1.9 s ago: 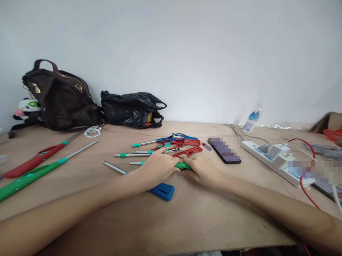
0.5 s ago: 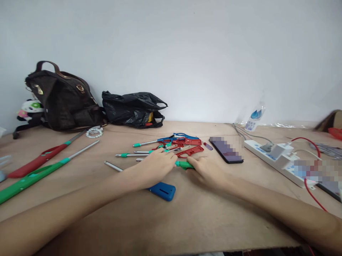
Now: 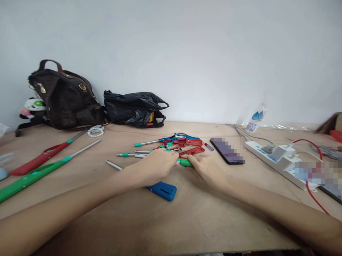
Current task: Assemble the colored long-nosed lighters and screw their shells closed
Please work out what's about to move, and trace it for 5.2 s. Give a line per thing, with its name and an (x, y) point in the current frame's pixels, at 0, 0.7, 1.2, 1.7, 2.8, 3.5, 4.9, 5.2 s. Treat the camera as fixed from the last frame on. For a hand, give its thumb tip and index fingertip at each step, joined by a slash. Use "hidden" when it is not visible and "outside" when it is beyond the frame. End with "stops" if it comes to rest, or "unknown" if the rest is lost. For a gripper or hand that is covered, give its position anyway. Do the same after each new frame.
green long-nosed lighter: (183, 163) (184, 163) (184, 166) (183, 166) (183, 165) (186, 171) (181, 171) (181, 171)
left hand: (175, 164)/(171, 168) (179, 165)/(173, 168) (180, 170)/(177, 168) (175, 171)/(182, 164) (182, 170)/(187, 164) (181, 173)/(181, 175) stops
right hand: (189, 166)/(190, 166) (193, 162)/(191, 166) (189, 168)/(188, 165) (208, 157)/(207, 161) (189, 163)/(192, 158) (213, 153)/(213, 155) (188, 169)/(191, 169) (191, 169)/(192, 172)

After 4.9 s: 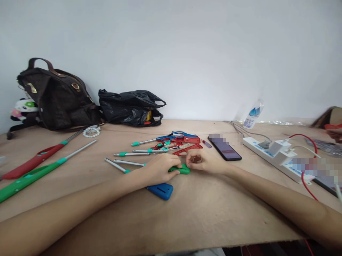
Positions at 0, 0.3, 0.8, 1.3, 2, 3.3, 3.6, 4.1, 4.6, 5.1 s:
small purple-handled screwdriver: (206, 144) (206, 144) (207, 142) (210, 136) (197, 145) (194, 147) (194, 149) (191, 148) (187, 148) (191, 148)
right hand: (186, 167)/(189, 167) (189, 167)/(190, 169) (202, 143)/(205, 144) (214, 123)/(212, 125) (199, 139)/(198, 141) (192, 146)/(195, 145) (190, 146)/(199, 147) (187, 146)/(182, 146) (183, 145)/(181, 147) (188, 146)/(184, 144)

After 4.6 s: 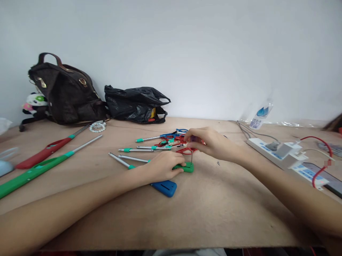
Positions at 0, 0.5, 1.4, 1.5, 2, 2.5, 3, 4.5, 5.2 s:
right hand: (188, 142)/(186, 144) (193, 144)/(189, 141) (194, 145)/(187, 141) (196, 142)/(184, 140) (193, 146)/(186, 146) (192, 147)/(189, 145) (193, 144)/(188, 144) (196, 143)/(186, 142) (193, 145)/(188, 143)

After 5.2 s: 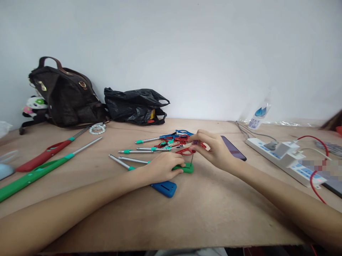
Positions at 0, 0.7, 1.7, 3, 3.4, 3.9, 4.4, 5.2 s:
green long-nosed lighter: (182, 168) (182, 167) (182, 167) (181, 168) (182, 168) (182, 172) (186, 173) (168, 172)
blue long-nosed lighter: (158, 187) (158, 187) (158, 187) (158, 187) (158, 187) (159, 189) (164, 193) (156, 186)
small purple-handled screwdriver: (194, 147) (195, 145) (195, 146) (210, 128) (211, 145) stops
red lighter shell half: (185, 150) (185, 150) (185, 150) (185, 150) (185, 150) (190, 149) (186, 158) (183, 160)
lighter inner mechanism with metal nozzle: (155, 149) (155, 149) (155, 149) (155, 149) (155, 149) (155, 149) (155, 149) (164, 147)
left hand: (182, 171)/(182, 170) (182, 171)/(182, 170) (181, 171)/(182, 170) (182, 171)/(182, 171) (182, 171)/(182, 171) (184, 170)/(177, 172) (186, 170)/(181, 174) (156, 149)/(158, 150)
right hand: (192, 145)/(187, 144) (189, 146)/(193, 142) (194, 144)/(192, 143) (208, 127)/(208, 127) (215, 146)/(208, 149) (203, 152)/(201, 154) (191, 163)/(189, 165) (192, 148)/(188, 148)

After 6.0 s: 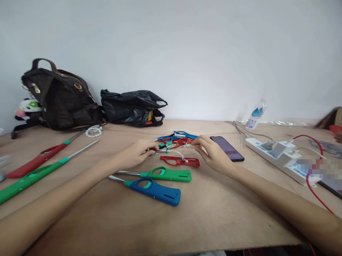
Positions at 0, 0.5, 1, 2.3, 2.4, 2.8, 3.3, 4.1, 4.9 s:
lighter inner mechanism with metal nozzle: (160, 151) (160, 148) (161, 147) (163, 155) (163, 155) (163, 159) (163, 161) stops
left hand: (154, 151)/(158, 153) (152, 147)/(156, 149) (157, 147)/(160, 148) (154, 154)/(156, 157) (155, 154)/(156, 157) (156, 159)/(157, 162) (161, 161)/(165, 162) (163, 158)/(160, 163) (164, 159)/(162, 165)
right hand: (196, 147)/(192, 148) (195, 150)/(192, 150) (194, 151)/(191, 151) (192, 162)/(190, 163) (192, 161)/(190, 163) (195, 159)/(193, 164) (196, 159)/(193, 163) (194, 160)/(192, 163) (193, 160)/(180, 160)

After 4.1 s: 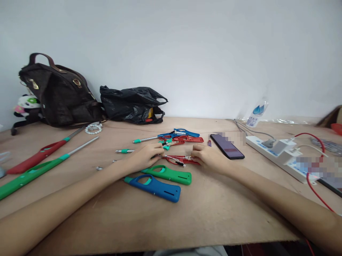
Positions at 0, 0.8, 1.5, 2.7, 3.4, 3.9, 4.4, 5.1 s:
left hand: (163, 155)/(160, 160) (164, 156)/(162, 162) (162, 157)/(170, 157) (167, 159)/(178, 158) (165, 160)/(177, 158) (164, 157)/(170, 159) stops
right hand: (194, 157)/(192, 160) (193, 158)/(180, 157) (194, 158)/(180, 156) (193, 159)/(180, 158) (187, 164)/(185, 167) (188, 161)/(188, 163) stops

